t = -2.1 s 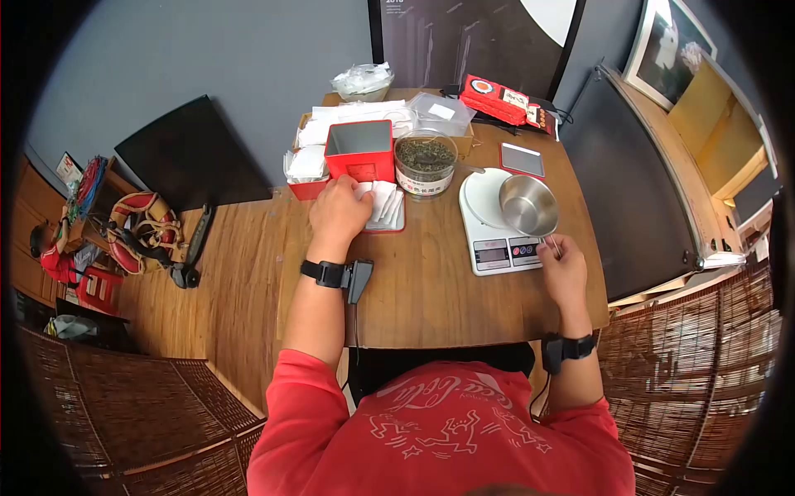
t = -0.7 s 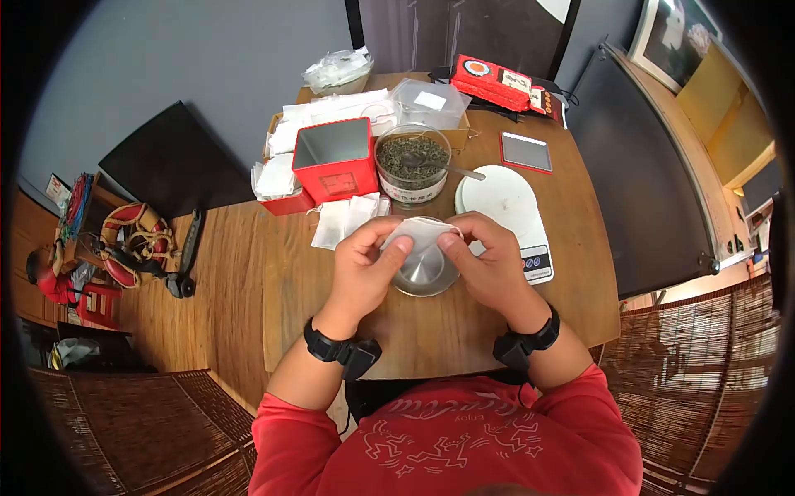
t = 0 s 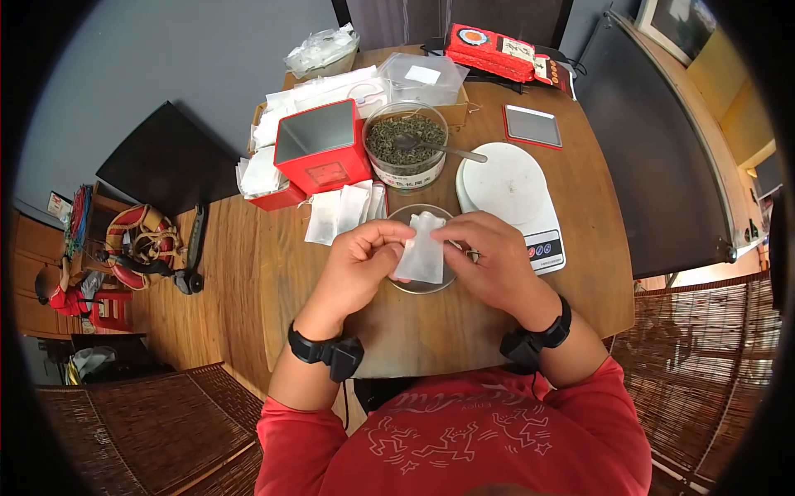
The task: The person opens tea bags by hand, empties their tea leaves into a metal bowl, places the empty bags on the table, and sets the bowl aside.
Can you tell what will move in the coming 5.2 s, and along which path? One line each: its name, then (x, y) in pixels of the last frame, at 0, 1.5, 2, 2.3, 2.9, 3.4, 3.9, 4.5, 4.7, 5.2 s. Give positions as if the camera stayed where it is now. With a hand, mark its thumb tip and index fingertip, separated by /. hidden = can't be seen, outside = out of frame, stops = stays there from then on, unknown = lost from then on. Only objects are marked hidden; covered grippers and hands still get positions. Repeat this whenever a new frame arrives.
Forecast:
white drawstring tea bag: (422, 253) hidden (309, 276) (309, 276) (309, 276) (309, 276) (309, 276) hidden hidden hidden
white drawstring tea bag: (323, 218) (322, 215) (314, 192) (429, 232) (425, 250) (425, 234) (414, 253) (304, 277) stops
white drawstring tea bag: hidden hidden (323, 226) (323, 226) (323, 226) (323, 226) (323, 226) (323, 226) (323, 226) (304, 222)
left hand: (399, 246)/(411, 230) (336, 232)/(322, 214) (295, 201)/(301, 196) (409, 242)/(414, 227) (402, 238)/(405, 227) (403, 241)/(404, 239) (388, 240)/(397, 239) (290, 260)/(272, 236) (330, 245)/(313, 219) (288, 229)/(284, 229)

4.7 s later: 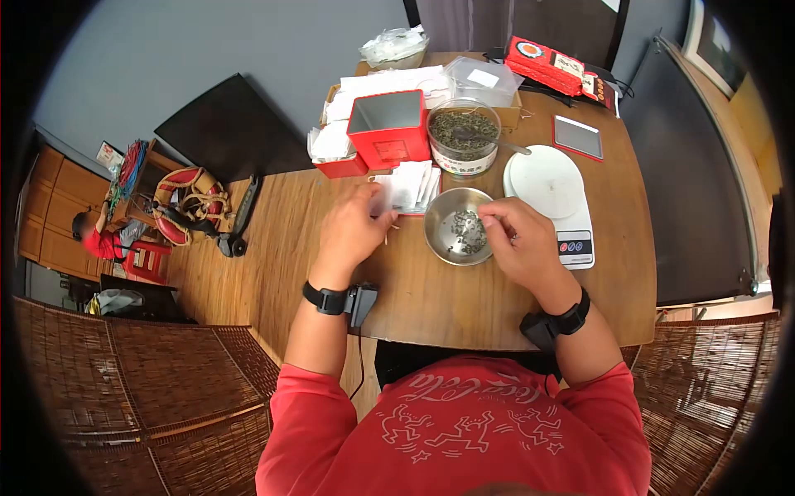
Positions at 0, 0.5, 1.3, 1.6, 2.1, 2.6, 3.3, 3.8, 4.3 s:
white drawstring tea bag: (381, 192) (365, 187) (467, 200) (468, 206) (468, 212) (470, 212) (353, 234) (359, 226) hidden
left hand: (386, 211)/(374, 187) (351, 189)/(347, 190) (447, 200)/(450, 192) (460, 212)/(460, 206) (448, 208)/(456, 203) (450, 209)/(452, 210) (341, 231)/(330, 209) (368, 233)/(344, 204) (407, 185)/(395, 182)

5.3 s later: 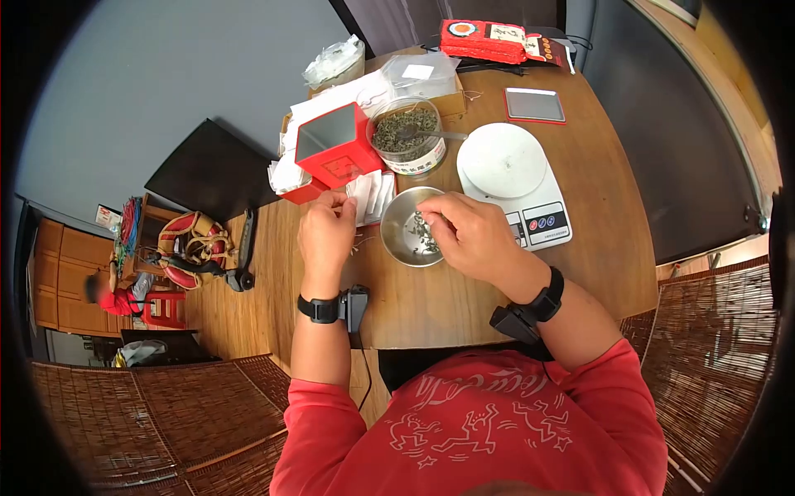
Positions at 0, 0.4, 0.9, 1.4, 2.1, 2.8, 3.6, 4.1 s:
white drawstring tea bag: (358, 196) (352, 189) (403, 212) (412, 216) (410, 213) (414, 221) (410, 228) (322, 256)
left hand: (349, 200)/(341, 200) (350, 187)/(347, 195) (386, 219)/(382, 215) (403, 217)/(401, 213) (395, 219)/(391, 213) (398, 226)/(401, 215) (385, 225)/(395, 222) (322, 254)/(292, 234)

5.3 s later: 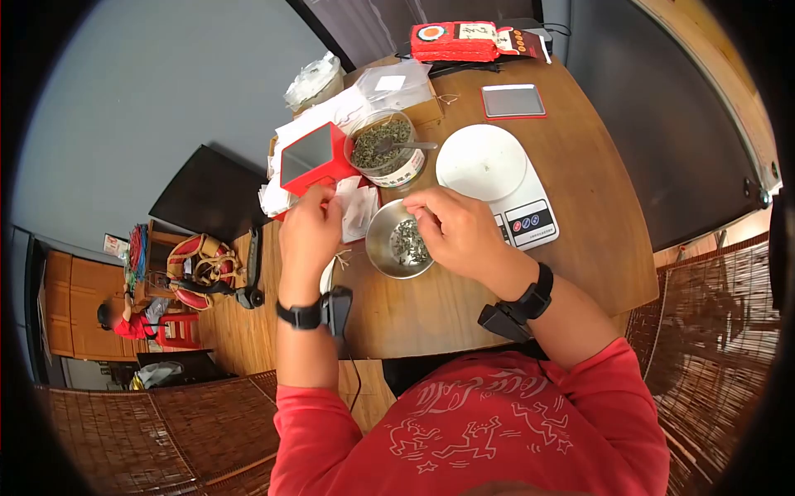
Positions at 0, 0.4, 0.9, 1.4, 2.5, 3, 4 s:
white drawstring tea bag: (347, 195) (379, 216) (375, 224) (367, 224) (298, 278) (300, 263) (300, 263)
left hand: (335, 201)/(329, 198) (372, 222)/(373, 216) (382, 236)/(382, 229) (379, 232)/(379, 228) (310, 271)/(285, 251) (324, 244)/(296, 222) (366, 228)/(367, 215)
right hand: (421, 213)/(412, 203) (407, 222)/(411, 214) (411, 226)/(402, 218) (412, 227)/(416, 224) (409, 227)/(403, 218) (413, 222)/(407, 212) (406, 220)/(419, 217)

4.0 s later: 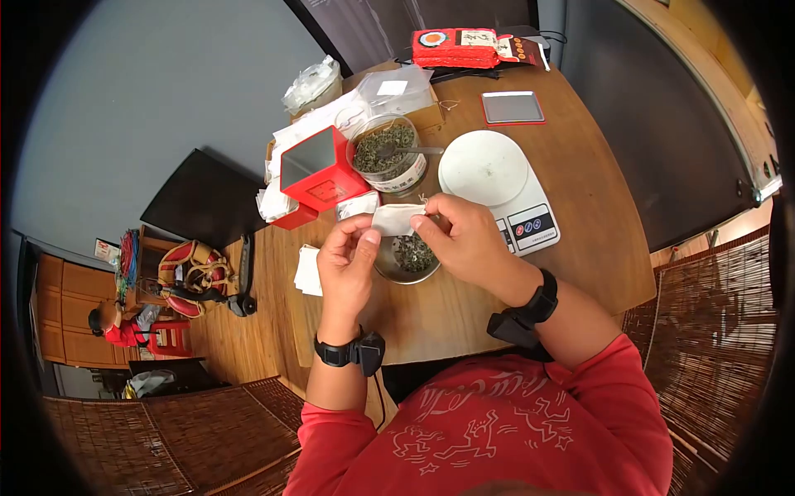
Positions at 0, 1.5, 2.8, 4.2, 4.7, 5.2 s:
white drawstring tea bag: (396, 219) (384, 243) (305, 272) stops
white drawstring tea bag: hidden hidden (352, 215) (389, 233) (372, 234) (366, 240)
left hand: (373, 232)/(372, 220) (364, 244)/(370, 242) (361, 230)/(358, 218) (393, 240)/(392, 235) (383, 245)/(381, 231) (381, 243)/(381, 242)
right hand: (413, 224)/(425, 221) (406, 244)/(401, 234) (419, 225)/(415, 215) (410, 236)/(414, 226) (415, 231)/(410, 223) (413, 234)/(419, 233)

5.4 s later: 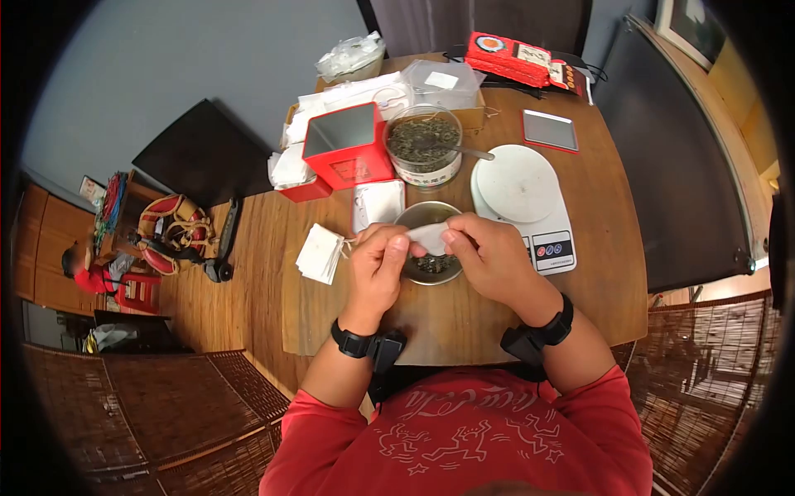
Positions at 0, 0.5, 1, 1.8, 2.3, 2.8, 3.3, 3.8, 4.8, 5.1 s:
white drawstring tea bag: (429, 239) (299, 263) (316, 257) (331, 259) (331, 259) (331, 259) (331, 259) (331, 259) hidden hidden
white drawstring tea bag: hidden hidden hidden (379, 199) (426, 233) (433, 232) (429, 241) (423, 234) (318, 249) (324, 247)
left hand: (405, 235)/(408, 237) (299, 246)/(286, 223) (336, 262)/(301, 227) (373, 212)/(370, 203) (402, 259)/(412, 234) (418, 242)/(418, 235) (413, 245)/(417, 235) (404, 241)/(409, 230) (303, 245)/(289, 225) (337, 266)/(305, 231)
right hand: (446, 237)/(445, 232) (441, 247)/(434, 229) (446, 238)/(442, 224) (453, 236)/(451, 223) (439, 241)/(438, 250) (440, 244)/(446, 235) (446, 237)/(439, 228) (447, 241)/(447, 234) (436, 256)/(429, 241) (437, 249)/(431, 237)

